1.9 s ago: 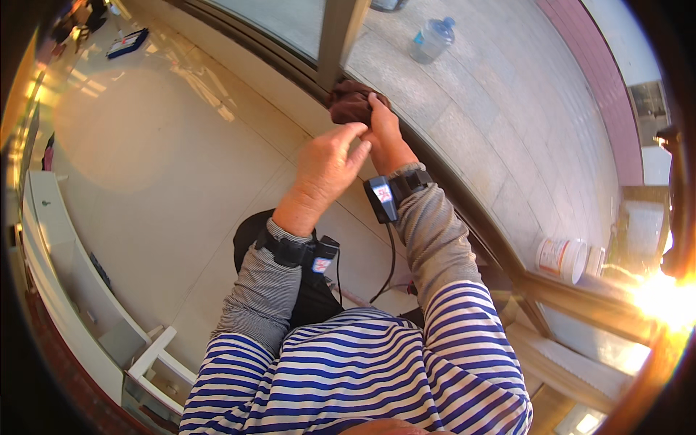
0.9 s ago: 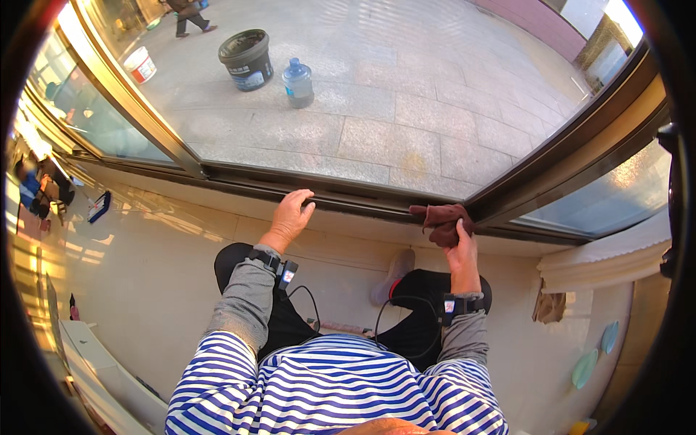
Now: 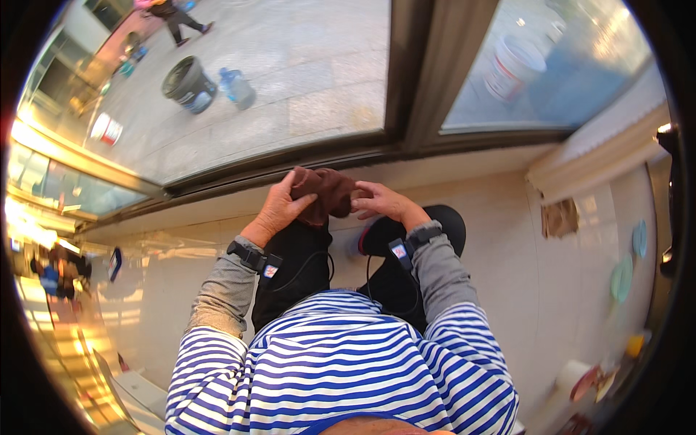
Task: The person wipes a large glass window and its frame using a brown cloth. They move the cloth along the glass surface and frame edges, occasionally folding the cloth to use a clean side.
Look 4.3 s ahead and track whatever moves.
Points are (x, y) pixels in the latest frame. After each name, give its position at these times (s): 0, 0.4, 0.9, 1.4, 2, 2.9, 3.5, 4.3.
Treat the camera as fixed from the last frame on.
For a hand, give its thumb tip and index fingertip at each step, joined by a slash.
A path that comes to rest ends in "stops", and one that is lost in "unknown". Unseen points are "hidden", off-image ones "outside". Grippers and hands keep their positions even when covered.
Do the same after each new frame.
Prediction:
brown cloth: (324, 192) (315, 190) (305, 192) (339, 190) (408, 193) (445, 179) (503, 148) (587, 45)
left hand: (316, 196)/(310, 176) (307, 188)/(303, 170) (300, 197)/(295, 181) (335, 198)/(329, 184) (403, 203)/(390, 190) (442, 186)/(437, 172) (501, 150)/(499, 130) outside
right hand: (353, 207)/(344, 193) (354, 286)/(351, 274) (344, 289)/(341, 280) (381, 284)/(374, 279) (435, 291)/(425, 289) (452, 280)/(446, 281) (517, 163)/(488, 147) (566, 30)/(579, 26)

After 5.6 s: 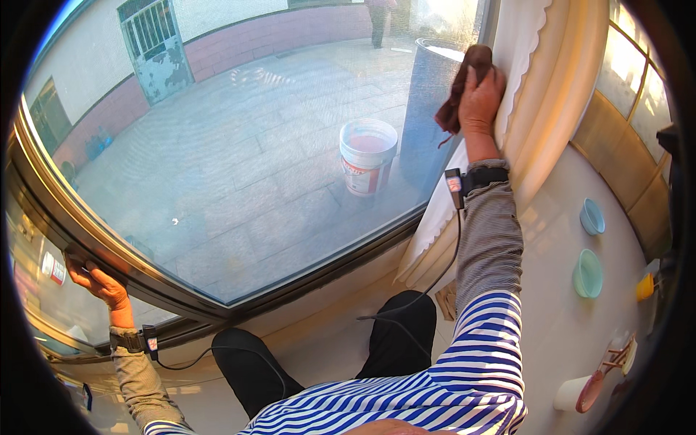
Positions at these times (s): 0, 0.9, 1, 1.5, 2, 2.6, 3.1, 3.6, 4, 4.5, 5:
brown cloth: (462, 87) (209, 237) (194, 269) (323, 194) (460, 139) (321, 238) (220, 296) (314, 263) (424, 209) (421, 223) (310, 280)
left hand: (86, 261)/(68, 252) (90, 252)/(69, 244) (89, 252)/(68, 243) (81, 255)/(64, 245) (78, 256)/(63, 244) (89, 250)/(66, 241) (87, 247)/(66, 239) (78, 249)/(61, 243) (69, 262)/(52, 255) (76, 260)/(63, 252) (80, 251)/(62, 246)
right hand: (465, 69)/(478, 63) (188, 278)/(179, 249) (183, 298)/(167, 275) (302, 219)/(305, 194) (448, 141)/(448, 137) (313, 242)/(325, 231) (212, 302)/(220, 296) (304, 267)/(318, 260) (422, 214)/(428, 204) (427, 214)/(427, 207) (312, 276)/(318, 270)

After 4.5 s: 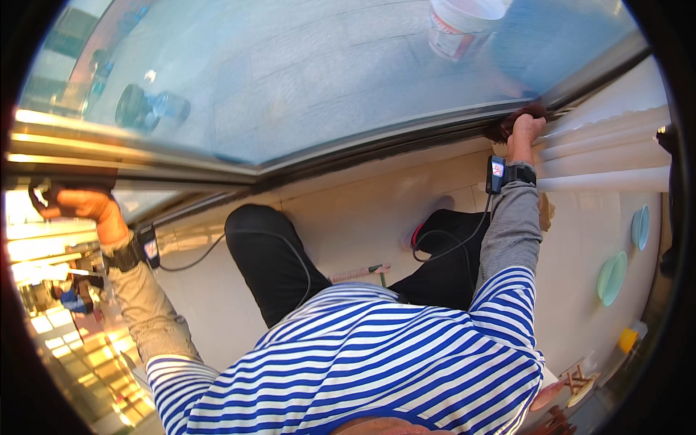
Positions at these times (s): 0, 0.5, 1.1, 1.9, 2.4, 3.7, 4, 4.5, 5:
brown cloth: (515, 121) (371, 147) (268, 182) (415, 141) (522, 124) (266, 183) (286, 172) (487, 112) (598, 66)
left hand: (62, 171)/(46, 174) (54, 168)/(38, 173) (57, 164)/(37, 168) (56, 173)/(46, 173) (63, 177)/(54, 185) (63, 165)/(34, 172) (70, 154)/(43, 161) (70, 167)/(49, 169) (72, 174)/(51, 174)
right hand: (527, 115)/(528, 106) (375, 142)/(384, 136) (276, 166)/(281, 166) (437, 125)/(433, 121) (529, 114)/(525, 108) (278, 169)/(277, 165) (306, 157)/(303, 151) (498, 96)/(500, 93) (596, 61)/(603, 54)

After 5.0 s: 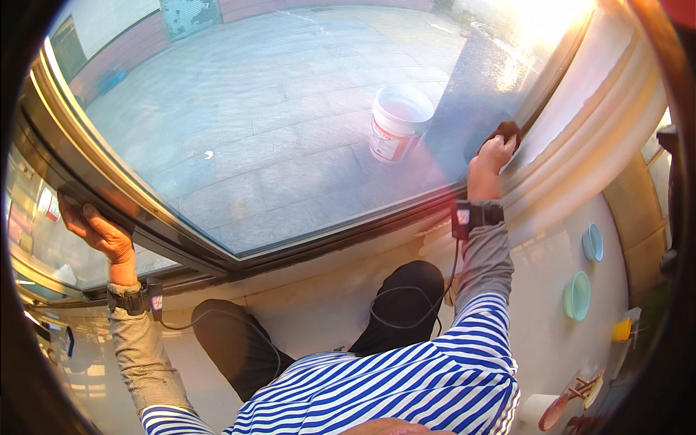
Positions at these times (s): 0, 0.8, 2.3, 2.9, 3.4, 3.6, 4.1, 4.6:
brown cloth: (502, 136) (203, 187) outside outside outside (582, 45) outside hidden
left hand: (85, 205)/(61, 193) (102, 194)/(75, 180) (105, 195)/(77, 180) (102, 197)/(76, 183) (92, 210)/(69, 195) unknown
right hand: (499, 133)/(506, 124) (167, 208)/(162, 183) outside outside outside (572, 27)/(581, 25) outside unknown

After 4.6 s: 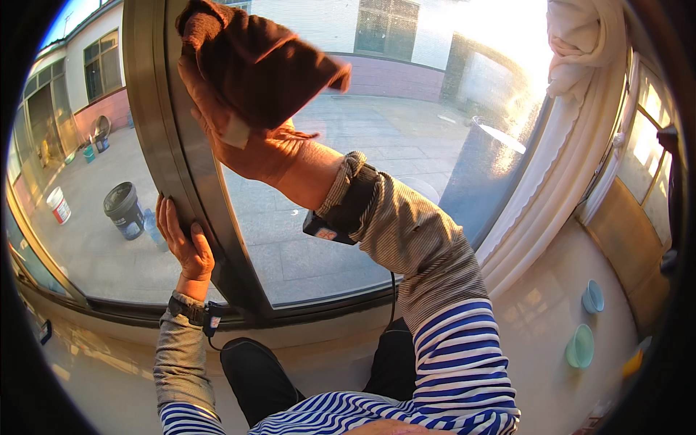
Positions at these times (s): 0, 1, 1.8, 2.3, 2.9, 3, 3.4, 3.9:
brown cloth: (259, 63) (560, 97) outside outside (532, 54) (542, 66) (564, 98) (528, 79)
right hand: (205, 96)/(190, 48) (542, 70)/(551, 60) outside outside outside (530, 15)/(541, 1) (559, 80)/(560, 71) (501, 63)/(518, 48)

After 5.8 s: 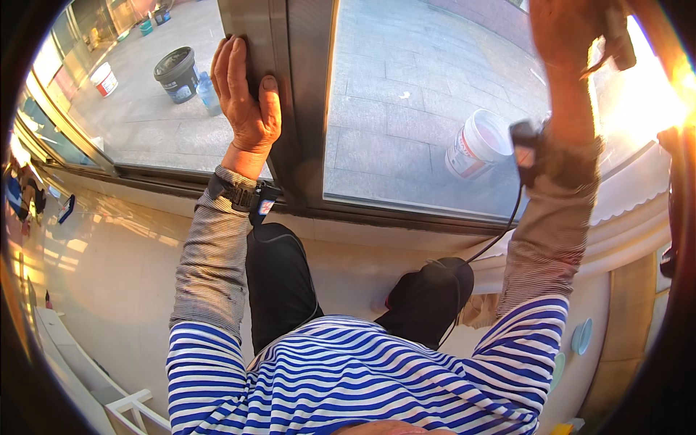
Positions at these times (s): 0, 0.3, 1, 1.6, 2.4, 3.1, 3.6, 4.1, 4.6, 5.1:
brown cloth: (611, 27) (504, 118) (362, 219) (471, 219) (490, 229) (316, 210) (305, 150) (303, 96) (329, 240) (272, 228)
left hand: (268, 74)/(238, 39) (257, 73)/(227, 40) (234, 78)/(203, 48) (216, 72)/(189, 45) (217, 72)/(196, 44) (261, 126)/(251, 100) (247, 198)/(235, 178) (271, 206)/(256, 183) (305, 250)/(299, 216) (239, 210)/(274, 201)

